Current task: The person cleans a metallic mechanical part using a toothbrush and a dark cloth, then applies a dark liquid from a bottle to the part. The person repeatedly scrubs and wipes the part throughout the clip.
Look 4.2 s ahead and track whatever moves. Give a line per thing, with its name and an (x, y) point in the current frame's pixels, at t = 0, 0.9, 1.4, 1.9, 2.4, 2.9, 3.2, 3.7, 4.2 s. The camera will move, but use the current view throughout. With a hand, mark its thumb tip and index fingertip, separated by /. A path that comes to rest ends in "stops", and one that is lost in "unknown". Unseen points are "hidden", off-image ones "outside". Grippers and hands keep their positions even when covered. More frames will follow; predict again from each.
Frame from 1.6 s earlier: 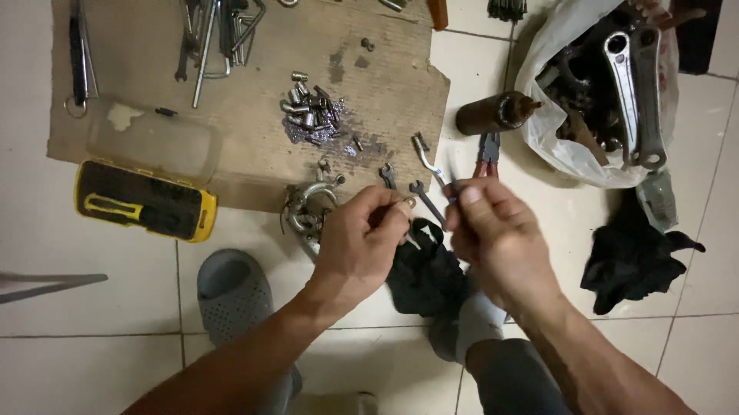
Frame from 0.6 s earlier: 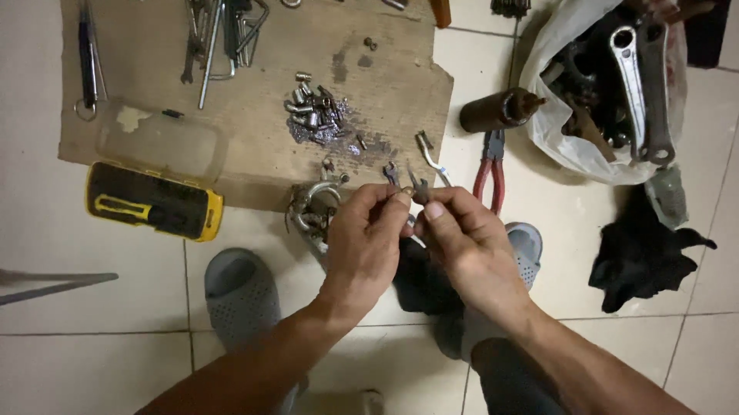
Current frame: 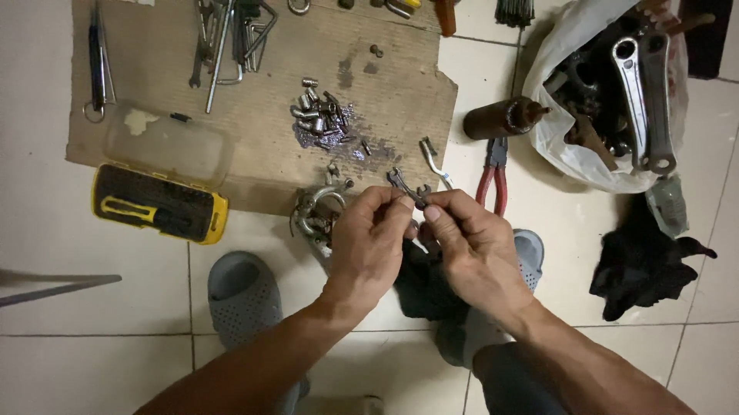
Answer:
metal tweezers: (416, 198) (418, 186) (416, 189) (417, 179) (413, 185) (442, 160) (419, 172) (415, 191) (463, 168)
small metal ring: (409, 197) (410, 183) (406, 182) (408, 169) (401, 177) (411, 161) (410, 170) (404, 187) (401, 194)
left hand: (408, 199)/(414, 205) (411, 182)/(409, 182) (403, 179)/(403, 179) (406, 168)/(406, 165) (403, 175)/(402, 173) (412, 162)/(412, 159) (409, 168)/(406, 165) (400, 182)/(404, 186) (398, 195)/(401, 199)
right hand: (427, 207)/(410, 207) (426, 197)/(410, 196) (423, 195)/(411, 199) (420, 186)/(402, 184) (424, 189)/(410, 194) (449, 167)/(431, 167) (424, 184)/(408, 182) (420, 195)/(411, 202) (473, 174)/(460, 175)

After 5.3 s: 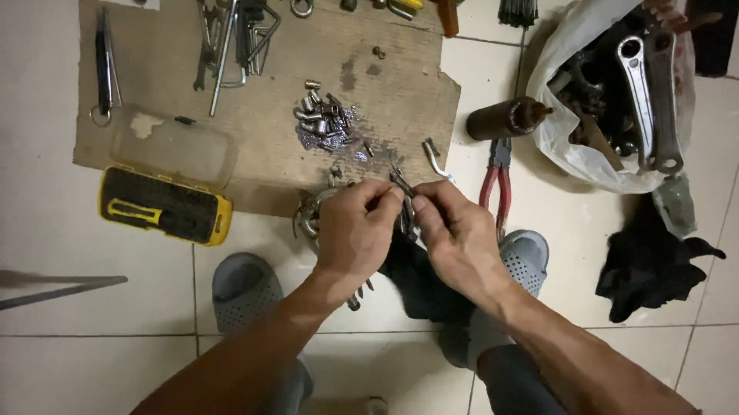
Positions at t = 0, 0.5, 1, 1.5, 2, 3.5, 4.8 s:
metal tweezers: (409, 190) (431, 176) (441, 186) stops
dark cleaning cloth: (423, 286) (423, 286) (423, 286) (425, 268) (447, 263) (437, 266) (402, 262)
small metal ring: (400, 189) (400, 187) (396, 194) (396, 212) (418, 241) (428, 255) (407, 251)
left hand: (398, 189)/(399, 187) (390, 187)/(399, 186) (390, 192)/(394, 195) (400, 212)/(398, 212) (413, 240)/(417, 242) (427, 258)/(418, 248) (405, 251)/(404, 247)
right hand: (420, 202)/(409, 200) (433, 184)/(432, 175) (451, 187)/(452, 181) (425, 270)/(430, 262) (431, 243)/(426, 236) (434, 251)/(430, 250) (423, 277)/(418, 267)

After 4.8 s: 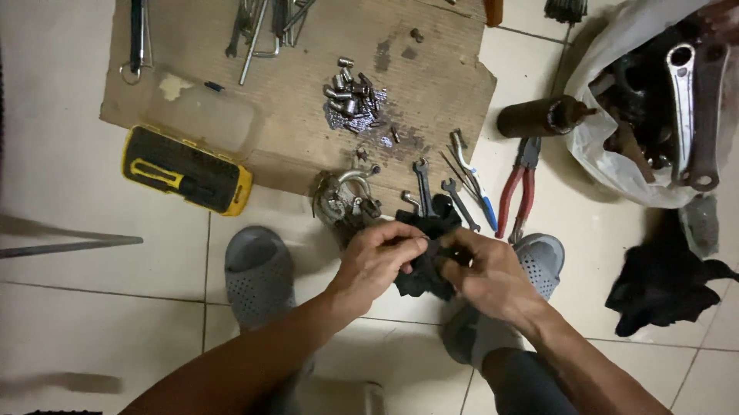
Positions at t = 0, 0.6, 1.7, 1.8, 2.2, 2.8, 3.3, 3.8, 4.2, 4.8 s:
dark cleaning cloth: (428, 251) (427, 249) (408, 247) (405, 248) (400, 249) (420, 238) (429, 262) stops
small metal ring: (427, 242) (426, 239) (401, 238) (396, 239) (368, 226) (346, 212) (347, 220) (325, 190) (330, 185) (332, 183)
left hand: (426, 242)/(424, 238) (421, 237)/(420, 234) (400, 237)/(404, 241) (393, 239)/(397, 241) (362, 230)/(367, 218) (337, 212)/(345, 202) (345, 219)/(349, 211) (316, 183)/(319, 174) (322, 182)/(325, 175) (321, 183)/(327, 174)
right hand: (441, 270)/(436, 259) (437, 241)/(439, 261) (399, 255)/(398, 247) (392, 258)/(392, 252) (367, 240)/(362, 229) (385, 265)/(382, 256) (343, 229)/(338, 224) (322, 186)/(325, 196) (333, 183)/(331, 189) (339, 185)/(338, 187)

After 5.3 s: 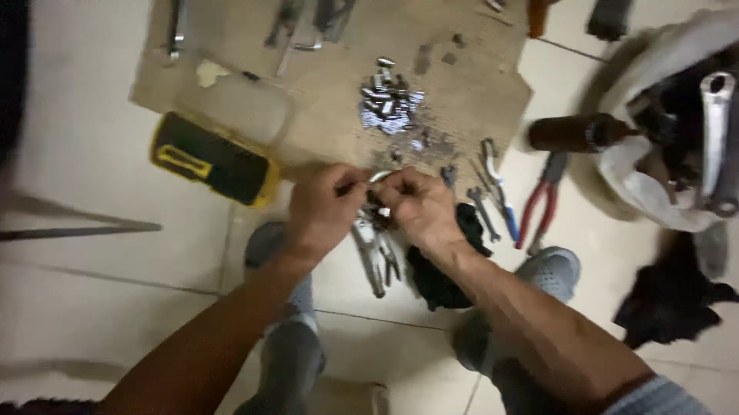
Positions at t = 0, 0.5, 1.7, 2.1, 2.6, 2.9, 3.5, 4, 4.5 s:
small dark metal nut: (461, 44) (461, 44) (462, 42) (482, 163) (499, 228) (509, 224) (505, 223) (488, 232) hidden
left hand: (363, 180)/(363, 173) (397, 231)/(393, 214) (370, 252)/(376, 246) (435, 182)/(441, 186) (498, 228)/(499, 228) (511, 221)/(512, 227) (507, 218)/(508, 227) (493, 235)/(491, 240) (469, 203)/(467, 206)
right hand: (382, 185)/(381, 188) (470, 178)/(470, 173) (466, 41)/(462, 45) (488, 166)/(490, 157) (524, 243)/(524, 232) (538, 231)/(524, 223) (523, 228)/(515, 215) (504, 239)/(498, 226) (510, 187)/(514, 178)

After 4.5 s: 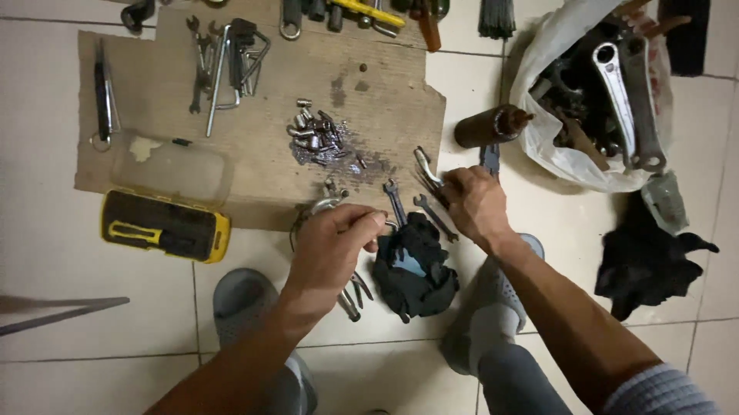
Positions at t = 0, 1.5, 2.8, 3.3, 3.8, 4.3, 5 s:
blue and white toothbrush: (440, 184) (343, 235) (328, 221) (316, 226) (388, 173) (342, 154) (378, 155)
left hand: (378, 214)/(383, 216) (305, 241)/(299, 240) (305, 240)/(301, 236) (301, 243)/(297, 238) (297, 244)/(295, 244) (293, 246)/(290, 243) (268, 196)/(273, 202)
right hand: (443, 188)/(446, 178) (345, 235)/(340, 233) (308, 230)/(308, 222) (312, 225)/(299, 219) (360, 186)/(365, 179) (320, 171)/(321, 164) (344, 167)/(351, 162)

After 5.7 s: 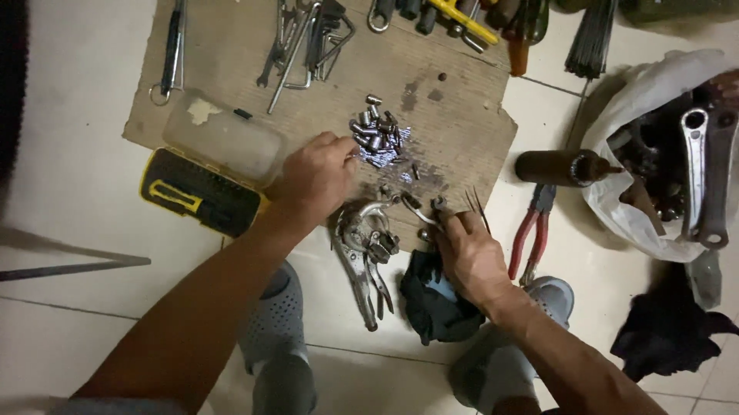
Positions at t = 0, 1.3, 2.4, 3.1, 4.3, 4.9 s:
brown squeeze bottle: (563, 168) (563, 168) (566, 171) (477, 202) (418, 252) (406, 251)
left hand: (354, 162)/(355, 152) (379, 177)/(377, 162) (432, 197)/(431, 190) (346, 189)/(349, 182) (341, 223)/(345, 210) (340, 228)/(345, 216)
right hand: (435, 232)/(438, 215) (456, 277)/(452, 270) (545, 178)/(587, 165) (458, 235)/(481, 178) (412, 282)/(428, 242) (398, 282)/(420, 247)

